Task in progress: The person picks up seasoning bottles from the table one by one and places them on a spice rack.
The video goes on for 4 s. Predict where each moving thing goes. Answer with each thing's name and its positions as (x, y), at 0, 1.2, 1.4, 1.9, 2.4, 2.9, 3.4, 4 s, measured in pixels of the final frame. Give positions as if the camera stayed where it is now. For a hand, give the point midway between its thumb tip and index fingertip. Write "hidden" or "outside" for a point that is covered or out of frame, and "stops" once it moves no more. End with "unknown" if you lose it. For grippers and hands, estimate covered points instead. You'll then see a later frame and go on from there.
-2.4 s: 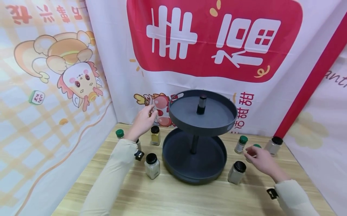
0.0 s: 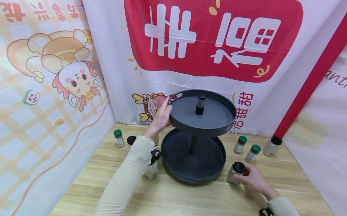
square spice jar with black lid: (236, 173) (241, 167) (242, 165) (244, 155) (246, 144) (247, 135) (249, 126) (251, 117)
right hand: (231, 169) (237, 163) (238, 159) (241, 152) (242, 141) (244, 133) (246, 123) (248, 113)

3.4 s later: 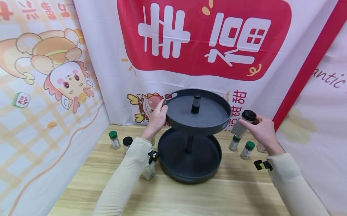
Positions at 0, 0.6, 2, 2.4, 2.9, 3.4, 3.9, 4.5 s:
square spice jar with black lid: (243, 124) (245, 115) (247, 100) (246, 97) (240, 95) (235, 94) (231, 94) (226, 97)
right hand: (240, 121) (242, 111) (244, 94) (243, 91) (238, 89) (233, 89) (227, 89) (222, 91)

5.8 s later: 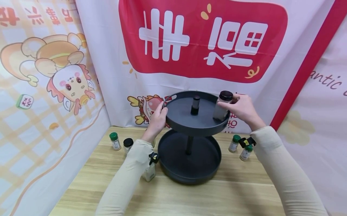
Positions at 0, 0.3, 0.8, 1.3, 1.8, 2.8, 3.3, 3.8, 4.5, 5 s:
right hand: (218, 102) (218, 102) (218, 102) (221, 102) (232, 106) (246, 130) (250, 139) (250, 145) (248, 147) (247, 147)

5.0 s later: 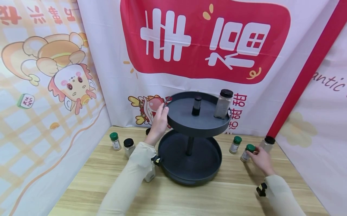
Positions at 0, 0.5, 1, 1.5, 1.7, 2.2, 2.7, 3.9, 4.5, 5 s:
small spice bottle with green lid: (247, 153) (248, 153) (247, 153) (248, 153) (248, 153) (248, 153) (249, 153) (247, 135) (250, 127) (250, 120)
right hand: (248, 149) (246, 150) (245, 150) (245, 150) (245, 150) (245, 150) (245, 150) (246, 133) (248, 124) (248, 116)

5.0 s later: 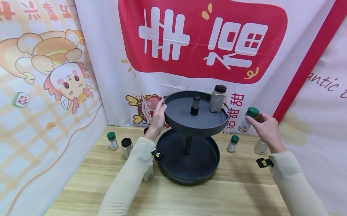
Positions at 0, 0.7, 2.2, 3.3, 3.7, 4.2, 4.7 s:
small spice bottle with green lid: (248, 119) (246, 111) (241, 101) (231, 99) (227, 100) (226, 104) (224, 106)
right hand: (245, 116) (243, 106) (239, 96) (228, 94) (224, 96) (223, 99) (221, 102)

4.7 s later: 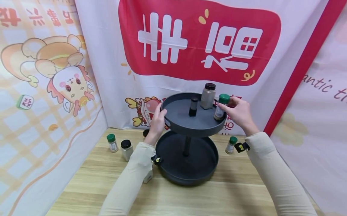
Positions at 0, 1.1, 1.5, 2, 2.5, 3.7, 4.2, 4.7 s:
right hand: (218, 103) (220, 101) (225, 106) (232, 113) (243, 123) (260, 138) (265, 142) (266, 143)

